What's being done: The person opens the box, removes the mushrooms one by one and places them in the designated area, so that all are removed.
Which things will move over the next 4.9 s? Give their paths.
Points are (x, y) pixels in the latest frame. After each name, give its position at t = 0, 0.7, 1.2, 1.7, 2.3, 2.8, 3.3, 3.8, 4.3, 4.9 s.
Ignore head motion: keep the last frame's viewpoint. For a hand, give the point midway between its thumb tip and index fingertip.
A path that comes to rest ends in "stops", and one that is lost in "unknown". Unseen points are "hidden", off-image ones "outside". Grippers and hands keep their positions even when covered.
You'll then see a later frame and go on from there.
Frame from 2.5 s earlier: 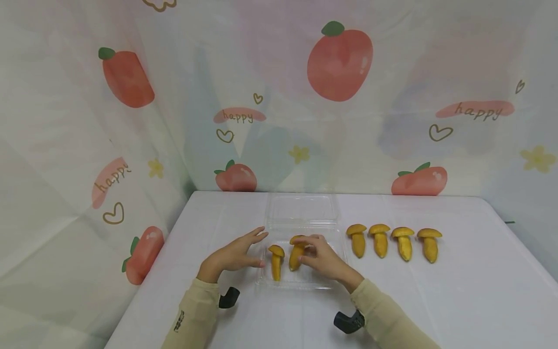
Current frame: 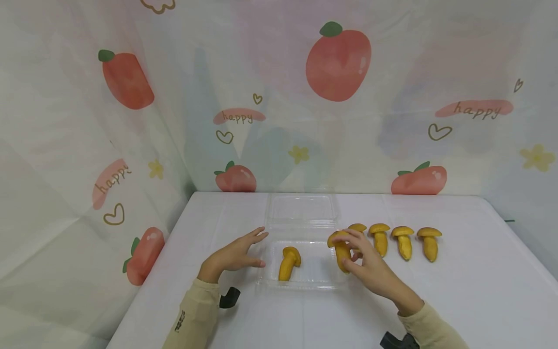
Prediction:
yellow-brown mushroom: (342, 250) (367, 247) (384, 241) (405, 236) (433, 234) (452, 234) (458, 239) (455, 245) stops
right hand: (345, 250) (370, 247) (388, 239) (410, 232) (436, 227) (453, 228) (463, 233) (464, 239) (462, 240) (467, 239)

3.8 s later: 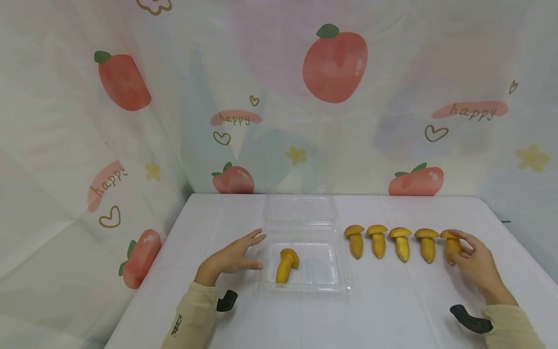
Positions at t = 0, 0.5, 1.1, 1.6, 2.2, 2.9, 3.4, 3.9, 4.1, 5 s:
right hand: (461, 240) (459, 241) (464, 240) (465, 238) (468, 235) (464, 228) (440, 226) (416, 230) (404, 231) (352, 236)

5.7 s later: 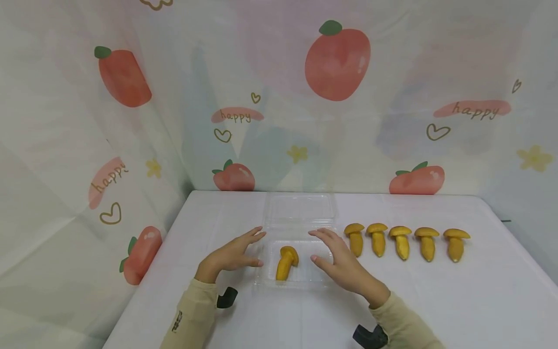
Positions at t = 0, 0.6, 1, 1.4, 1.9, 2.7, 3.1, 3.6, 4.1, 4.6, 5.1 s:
yellow-brown mushroom: (286, 262) (286, 262) (285, 262) (284, 263) (288, 252) (300, 244) (305, 240) (312, 239) (323, 238) (344, 237) (364, 231)
right hand: (319, 245) (301, 260) (295, 264) (295, 261) (298, 250) (304, 245) (311, 241) (315, 237) (328, 238) (349, 235) (370, 230)

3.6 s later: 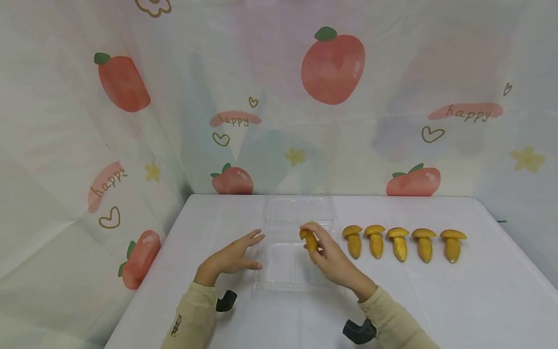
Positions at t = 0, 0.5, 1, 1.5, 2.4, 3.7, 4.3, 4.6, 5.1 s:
yellow-brown mushroom: (310, 240) (321, 240) (341, 238) (361, 232) (404, 221) (450, 221) (475, 222) (480, 228) (486, 236)
right hand: (313, 239) (326, 239) (346, 236) (367, 231) (411, 218) (457, 213) (483, 217) (489, 221) (498, 229)

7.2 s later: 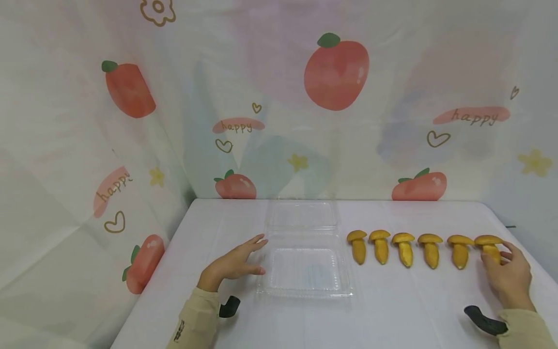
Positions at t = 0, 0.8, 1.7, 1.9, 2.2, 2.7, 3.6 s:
right hand: (506, 248) (507, 247) (502, 229) (494, 222) (477, 216) (445, 213) (378, 231)

